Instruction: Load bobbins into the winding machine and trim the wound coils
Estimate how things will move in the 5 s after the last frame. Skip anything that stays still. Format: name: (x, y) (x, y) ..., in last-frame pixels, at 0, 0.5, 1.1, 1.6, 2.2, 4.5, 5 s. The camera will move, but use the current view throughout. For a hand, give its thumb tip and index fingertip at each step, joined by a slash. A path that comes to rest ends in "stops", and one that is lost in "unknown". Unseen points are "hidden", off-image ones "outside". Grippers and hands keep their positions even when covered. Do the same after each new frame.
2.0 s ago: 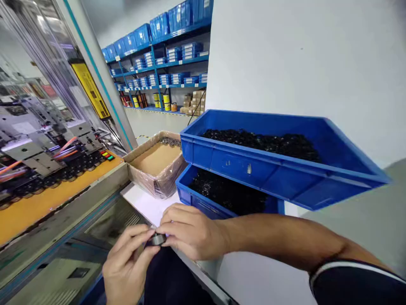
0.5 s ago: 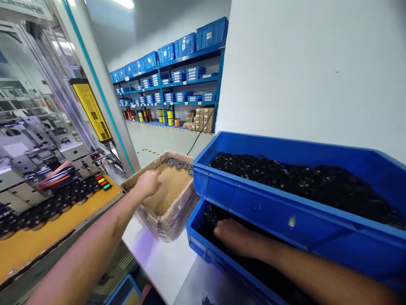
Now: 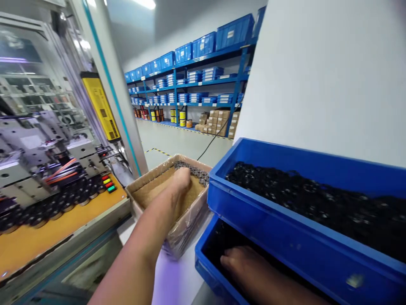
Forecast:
left hand: (196, 178)/(193, 174) (157, 273)/(155, 245) unknown
right hand: (233, 267)/(227, 277) (215, 260)/(217, 275) unknown

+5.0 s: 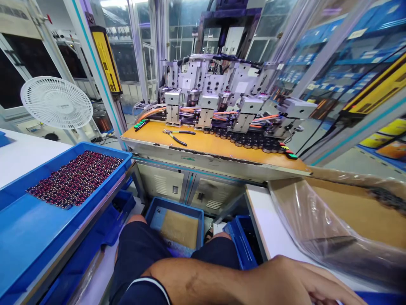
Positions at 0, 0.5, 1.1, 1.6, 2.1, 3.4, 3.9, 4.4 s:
silver metal stator core: hidden outside outside outside outside (232, 137) hidden hidden

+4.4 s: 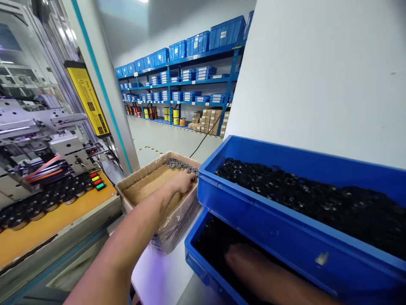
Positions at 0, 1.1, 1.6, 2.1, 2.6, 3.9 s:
left hand: (195, 184)/(195, 179) (142, 248)/(144, 234) unknown
right hand: (238, 264)/(231, 276) (227, 251)/(221, 259) unknown

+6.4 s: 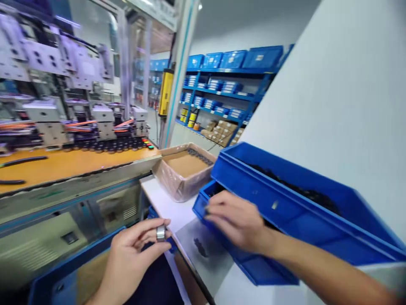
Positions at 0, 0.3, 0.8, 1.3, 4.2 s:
silver metal stator core: (161, 233) (173, 240) (179, 237) (185, 243) hidden
left hand: (169, 242)/(166, 222) (180, 248)/(179, 228) (187, 249)/(180, 227) (180, 248)/(186, 237) unknown

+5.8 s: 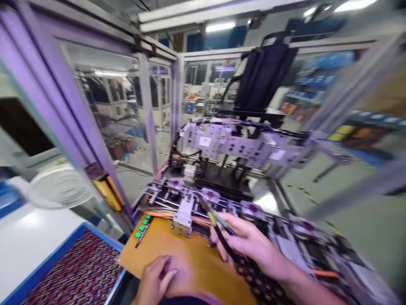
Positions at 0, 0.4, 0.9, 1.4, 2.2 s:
black-handled cutting pliers: (216, 223) (199, 178) (190, 181) (191, 183) (234, 188)
left hand: (176, 271)/(175, 261) (171, 262)/(174, 258) unknown
right hand: (223, 240)/(208, 228) (195, 181)/(192, 182) (179, 180)/(182, 184) (179, 181)/(181, 185) (219, 187)/(222, 193)

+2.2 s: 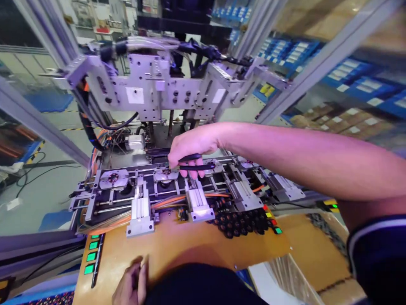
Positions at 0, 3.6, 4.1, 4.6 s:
black-handled cutting pliers: (189, 163) (302, 161) (194, 248) (182, 248)
right hand: (170, 170)/(176, 176) (313, 178)/(270, 166) (192, 255)/(182, 254) (199, 265)/(189, 249)

